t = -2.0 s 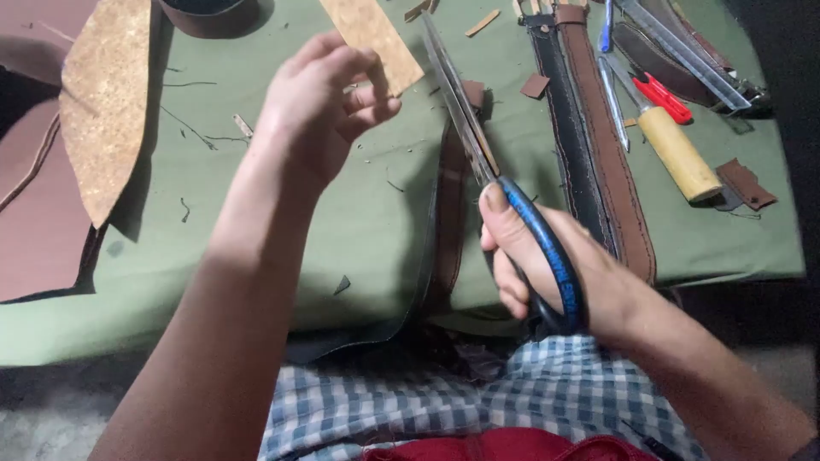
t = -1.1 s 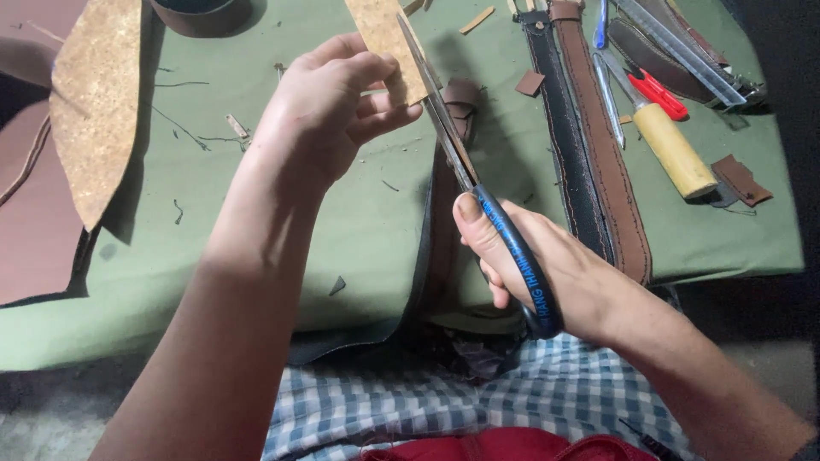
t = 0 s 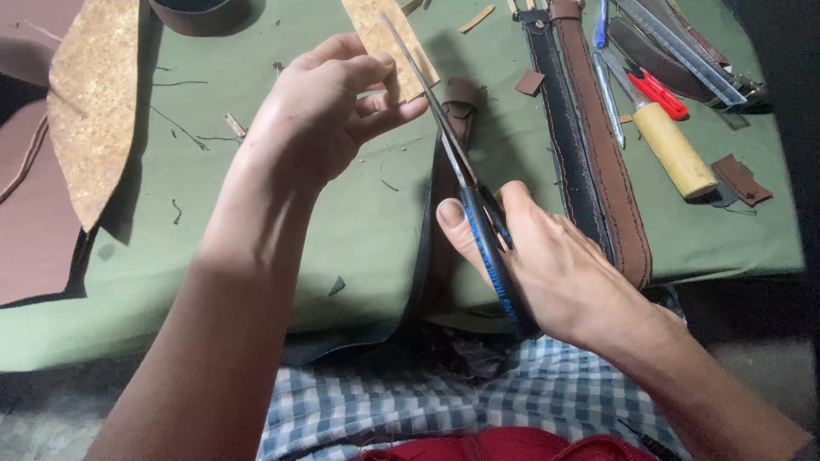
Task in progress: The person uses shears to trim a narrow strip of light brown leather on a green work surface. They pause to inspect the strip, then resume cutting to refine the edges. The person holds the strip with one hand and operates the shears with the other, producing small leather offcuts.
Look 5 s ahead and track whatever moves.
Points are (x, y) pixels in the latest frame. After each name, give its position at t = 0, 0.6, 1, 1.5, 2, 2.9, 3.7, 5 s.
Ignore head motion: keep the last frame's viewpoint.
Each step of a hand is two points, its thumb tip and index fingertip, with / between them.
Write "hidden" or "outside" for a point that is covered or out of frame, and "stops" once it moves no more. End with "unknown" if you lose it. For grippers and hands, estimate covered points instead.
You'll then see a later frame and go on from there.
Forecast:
shears with black and blue handles: (469, 187) (469, 186) (469, 183) (470, 185) (474, 190) (473, 195) (478, 206) (474, 206)
wide light brown leather strip: (382, 26) (386, 24) (386, 22) (385, 27) (387, 28) (380, 32) (389, 40) (389, 40)
left hand: (388, 71)/(398, 57) (389, 69)/(400, 49) (388, 59)/(398, 36) (388, 79)/(401, 57) (392, 74)/(406, 55) (389, 82)/(400, 65) (398, 83)/(408, 76) (400, 85)/(403, 90)
right hand: (443, 203)/(495, 249) (443, 202)/(494, 252) (445, 200)/(500, 251) (443, 200)/(496, 265) (456, 235)/(504, 254) (474, 242)/(513, 256) (442, 213)/(498, 280) (467, 243)/(502, 265)

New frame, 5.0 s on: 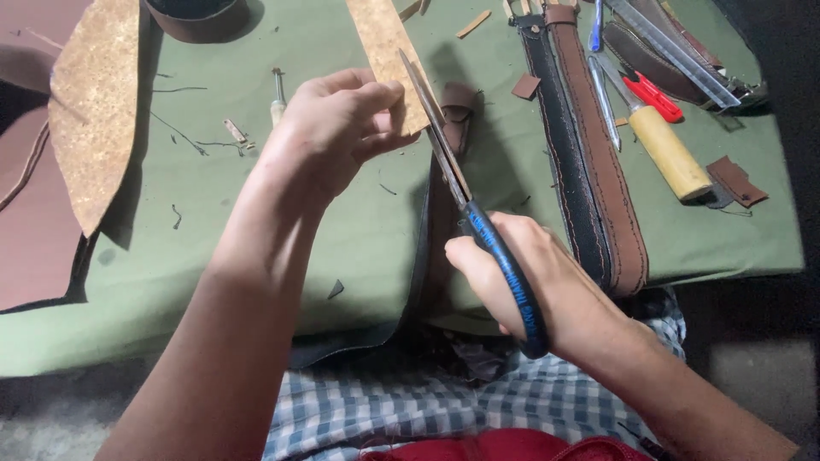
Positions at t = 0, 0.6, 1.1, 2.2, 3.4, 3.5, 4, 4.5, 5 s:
shears with black and blue handles: (470, 210) (475, 199) (477, 201) (448, 125) (460, 133) (463, 136) (467, 130) (467, 126) (468, 135)
wide light brown leather strip: (386, 47) (402, 53) (398, 59) outside outside outside outside outside outside
left hand: (397, 91)/(400, 96) (413, 89)/(402, 99) (413, 102)/(423, 89) (382, 41)/(395, 31) (385, 27)/(390, 15) (395, 27)/(390, 9) (395, 8)/outside (397, 8)/outside (393, 16)/(402, 0)
right hand: (463, 247)/(498, 268) (440, 230)/(494, 258) (453, 237)/(501, 304) (427, 164)/(475, 205) (427, 165)/(442, 217) (430, 168)/(442, 219) (434, 161)/(490, 187) (442, 162)/(486, 196) (448, 166)/(491, 203)

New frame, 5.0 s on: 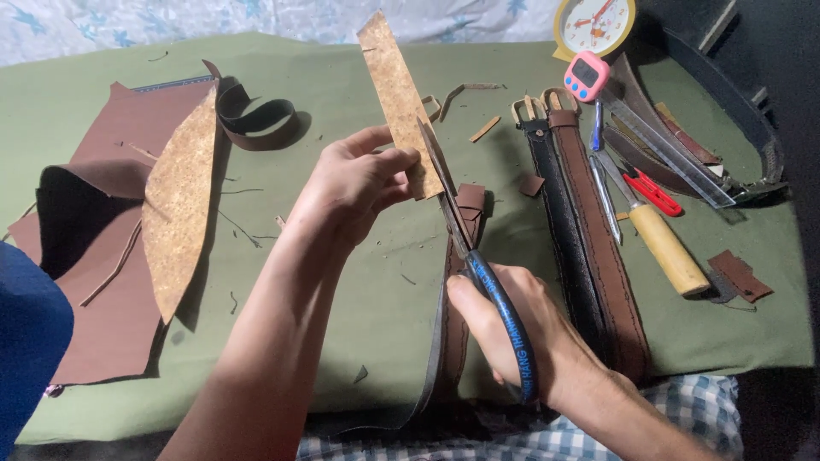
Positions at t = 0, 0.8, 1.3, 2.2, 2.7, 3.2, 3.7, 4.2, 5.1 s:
shears with black and blue handles: (473, 256) (478, 250) (477, 255) (473, 257) (474, 258) (488, 279) (534, 299) (520, 259) (512, 258)
wide light brown leather strip: (401, 106) (417, 110) (414, 115) (413, 115) (416, 131) (386, 127) (365, 123) (417, 121) (478, 144)
narrow light brown leather strip: hidden hidden hidden hidden hidden hidden (407, 161) (405, 204) (393, 226)
left hand: (413, 156)/(421, 139) (432, 157)/(431, 143) (426, 160)/(429, 146) (418, 158)/(421, 144) (419, 164)/(424, 151) (394, 158)/(395, 142) (366, 148)/(366, 134) (405, 173)/(409, 139) (417, 201)/(429, 118)
right hand: (457, 280)/(493, 315) (450, 267)/(485, 326) (451, 273)/(486, 335) (445, 274)/(490, 315) (452, 274)/(488, 336) (456, 289)/(472, 344) (508, 313)/(533, 369) (521, 261)/(525, 324) (507, 253)/(511, 326)

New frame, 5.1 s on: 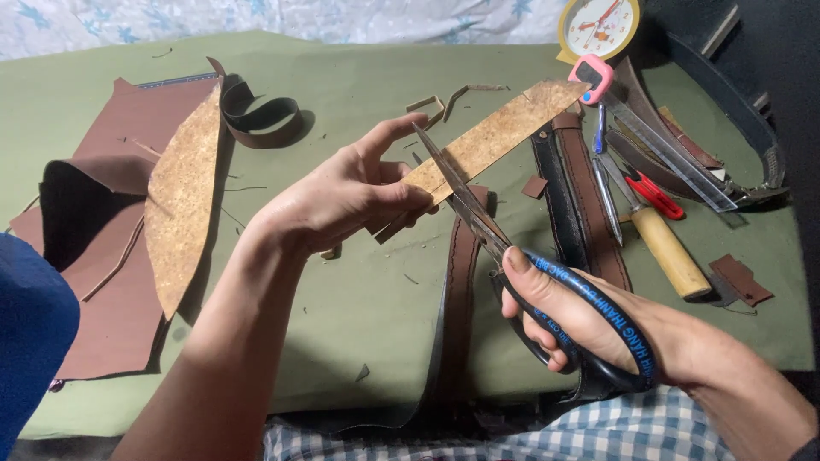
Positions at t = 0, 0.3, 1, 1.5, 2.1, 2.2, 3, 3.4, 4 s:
shears with black and blue handles: (515, 259) (518, 263) (517, 274) (527, 282) (668, 237) (713, 206) (651, 219) (654, 217) (662, 214)
wide light brown leather strip: (483, 145) (484, 147) (485, 147) (475, 159) (406, 117) (399, 137) (400, 140) (405, 111) (502, 93)
narrow light brown leather strip: (397, 225) (396, 225) hidden hidden (386, 189) (391, 193) (390, 193) (399, 188) (443, 213)
left hand: (422, 201)/(434, 118) (422, 201)/(435, 120) (412, 196)/(427, 129) (419, 224)/(438, 146) (378, 182)/(404, 152) (381, 186)/(402, 155) (382, 188)/(400, 162) (392, 176)/(401, 146) (444, 190)/(451, 141)
right hand: (510, 253)/(513, 326) (488, 289)/(526, 337) (493, 295)/(532, 341) (495, 295)/(539, 353) (677, 230)/(652, 282) (674, 213)/(746, 264) (645, 228)/(672, 234) (657, 221)/(680, 217) (469, 135)/(487, 135)

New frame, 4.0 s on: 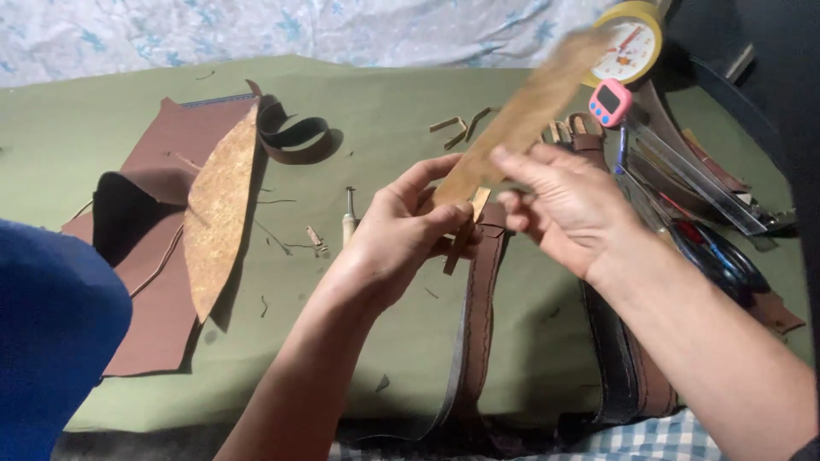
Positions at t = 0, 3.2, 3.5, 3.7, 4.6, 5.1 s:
narrow light brown leather strip: (465, 230) (420, 194) (409, 202) (388, 208) (412, 213) (417, 207)
small light brown leather scrap: (644, 240) (644, 240) (644, 240) (644, 240) (648, 243) (660, 210)
left hand: (467, 209)/(474, 163) (419, 203)/(415, 183) (408, 205)/(405, 195) (389, 208)/(386, 200) (414, 220)/(408, 211) (421, 214)/(415, 205)

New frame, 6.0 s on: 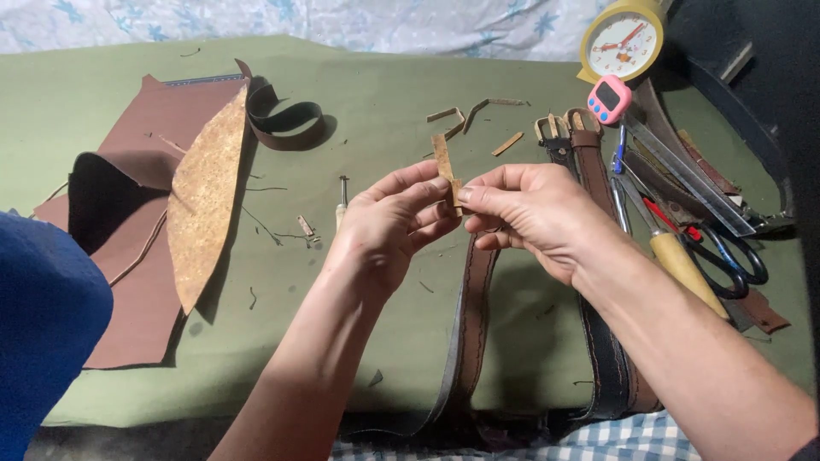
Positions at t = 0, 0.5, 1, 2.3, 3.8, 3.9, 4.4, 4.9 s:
left hand: (445, 184)/(439, 169) (450, 188)/(441, 180) (452, 192)/(446, 182) (461, 206)/(452, 188) (466, 201)/(465, 190) (453, 193)/(459, 192) (456, 199)/(456, 197) (460, 203)/(462, 195)

